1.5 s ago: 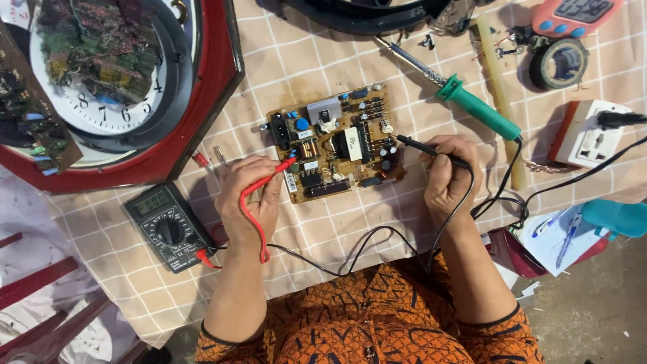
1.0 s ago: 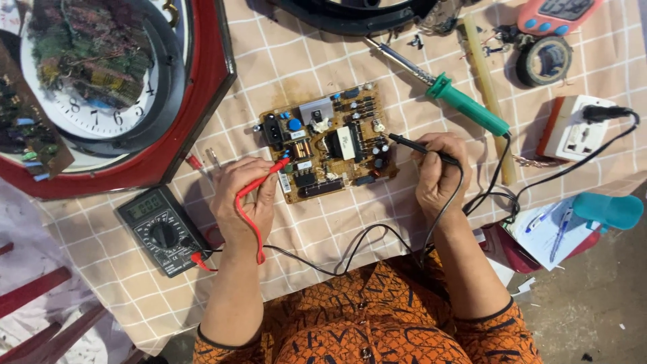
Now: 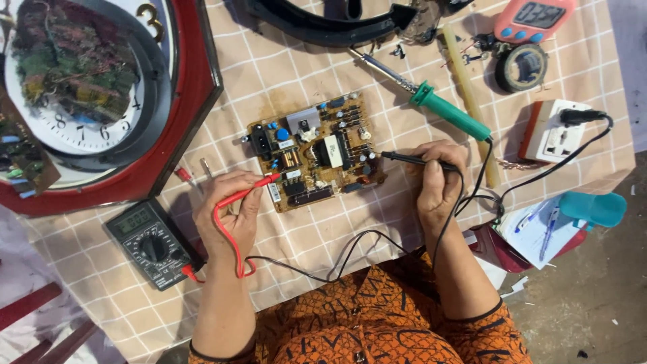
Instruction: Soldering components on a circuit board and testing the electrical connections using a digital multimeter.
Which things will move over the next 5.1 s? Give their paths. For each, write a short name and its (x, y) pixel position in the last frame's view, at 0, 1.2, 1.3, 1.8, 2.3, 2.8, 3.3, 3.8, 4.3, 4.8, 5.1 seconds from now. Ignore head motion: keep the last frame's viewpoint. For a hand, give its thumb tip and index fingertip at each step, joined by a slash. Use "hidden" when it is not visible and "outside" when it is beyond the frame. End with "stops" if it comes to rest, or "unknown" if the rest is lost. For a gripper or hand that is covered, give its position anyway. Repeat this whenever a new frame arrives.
red multimeter probe: (253, 186) (257, 189) (257, 188) (259, 187) (260, 187) (263, 190) (267, 193) (269, 191) (269, 190) (253, 202) (260, 198)
left hand: (262, 183)/(255, 188) (269, 183)/(263, 185) (268, 183)/(263, 185) (270, 181)/(263, 184) (269, 181)/(263, 183) (271, 185)/(263, 188) (278, 189)/(270, 192) (281, 187)/(269, 191) (277, 186)/(267, 190) (266, 193)/(256, 201) (274, 191)/(263, 197)
right hand: (436, 160)/(424, 160) (424, 158)/(417, 156) (423, 158)/(415, 156) (421, 158)/(416, 156) (422, 157)/(418, 154) (421, 158)/(419, 155) (421, 156)/(420, 154) (424, 156)/(420, 155) (421, 155)/(419, 154) (442, 166)/(435, 164) (431, 164)/(426, 163)

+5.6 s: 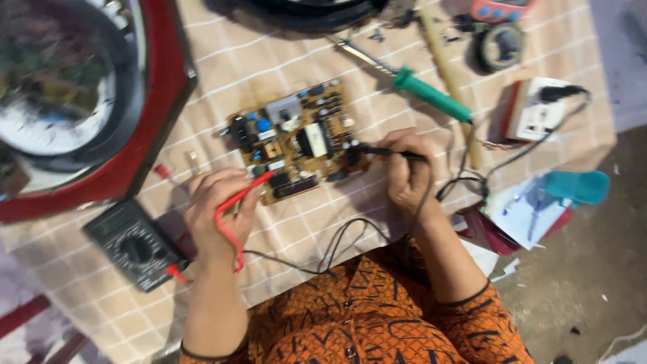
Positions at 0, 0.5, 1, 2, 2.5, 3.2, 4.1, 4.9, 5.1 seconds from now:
right hand: (398, 155)/(395, 151) (395, 157)/(394, 155) (396, 154)/(392, 149) (399, 150)/(395, 145) (391, 157)/(389, 155) (413, 150)/(408, 147) (394, 152)/(392, 152) (401, 152)/(396, 150) (406, 154)/(399, 152)

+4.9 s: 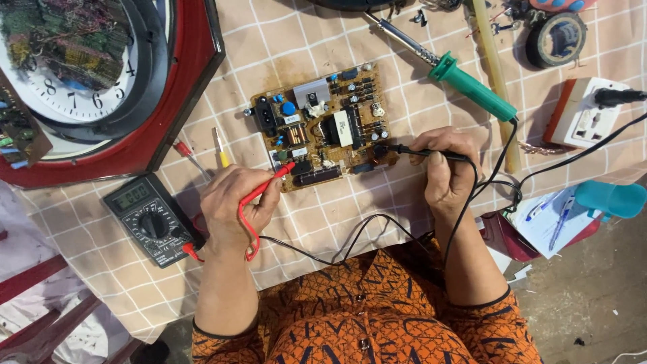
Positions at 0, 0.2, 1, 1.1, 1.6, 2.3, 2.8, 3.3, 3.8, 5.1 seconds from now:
red multimeter probe: (269, 182) (268, 180) (268, 179) (269, 179) (270, 182) (268, 181) (260, 191) (261, 183) (266, 184) (252, 190)
left hand: (277, 176)/(273, 181) (276, 174)/(272, 180) (279, 174)/(273, 179) (279, 174)/(273, 179) (281, 175)/(274, 182) (281, 176)/(274, 180) (273, 185)/(267, 189) (272, 178)/(265, 182) (277, 180)/(272, 184) (263, 182)/(259, 189)
right hand: (438, 150)/(431, 147) (443, 153)/(435, 149) (428, 162)/(420, 161) (431, 158)/(424, 156) (432, 159)/(426, 155) (435, 155)/(428, 151) (457, 150)/(447, 148) (434, 148)/(430, 144) (431, 149)/(425, 146) (438, 147)/(431, 145)

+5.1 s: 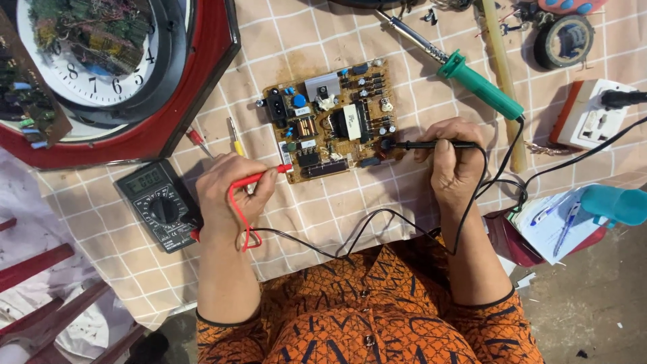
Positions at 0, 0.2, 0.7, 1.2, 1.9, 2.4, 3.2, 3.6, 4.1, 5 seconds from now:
red multimeter probe: (262, 176) (264, 171) (266, 174) (272, 176) (275, 178) (274, 178) (274, 180) (276, 175) (287, 187) (283, 192)
black multimeter probe: (427, 145) (426, 143) (426, 140) (424, 136) (428, 135) (427, 143) (434, 152) (402, 169) (402, 176) (402, 167)
left hand: (273, 168)/(269, 175) (278, 164)/(273, 169) (279, 167)/(275, 172) (284, 169)/(281, 175) (286, 167)/(281, 184) (287, 171)/(286, 175) (288, 174)/(283, 179) (289, 169)/(284, 173) (298, 187)/(294, 185) (292, 187)/(287, 188)
right hand: (445, 139)/(439, 137) (446, 138)/(440, 136) (441, 136)/(439, 133) (442, 131)/(446, 129) (446, 123)/(448, 121) (444, 138)/(441, 132) (453, 143)/(446, 140) (410, 175)/(406, 179) (401, 187)/(401, 183) (416, 184)/(400, 178)

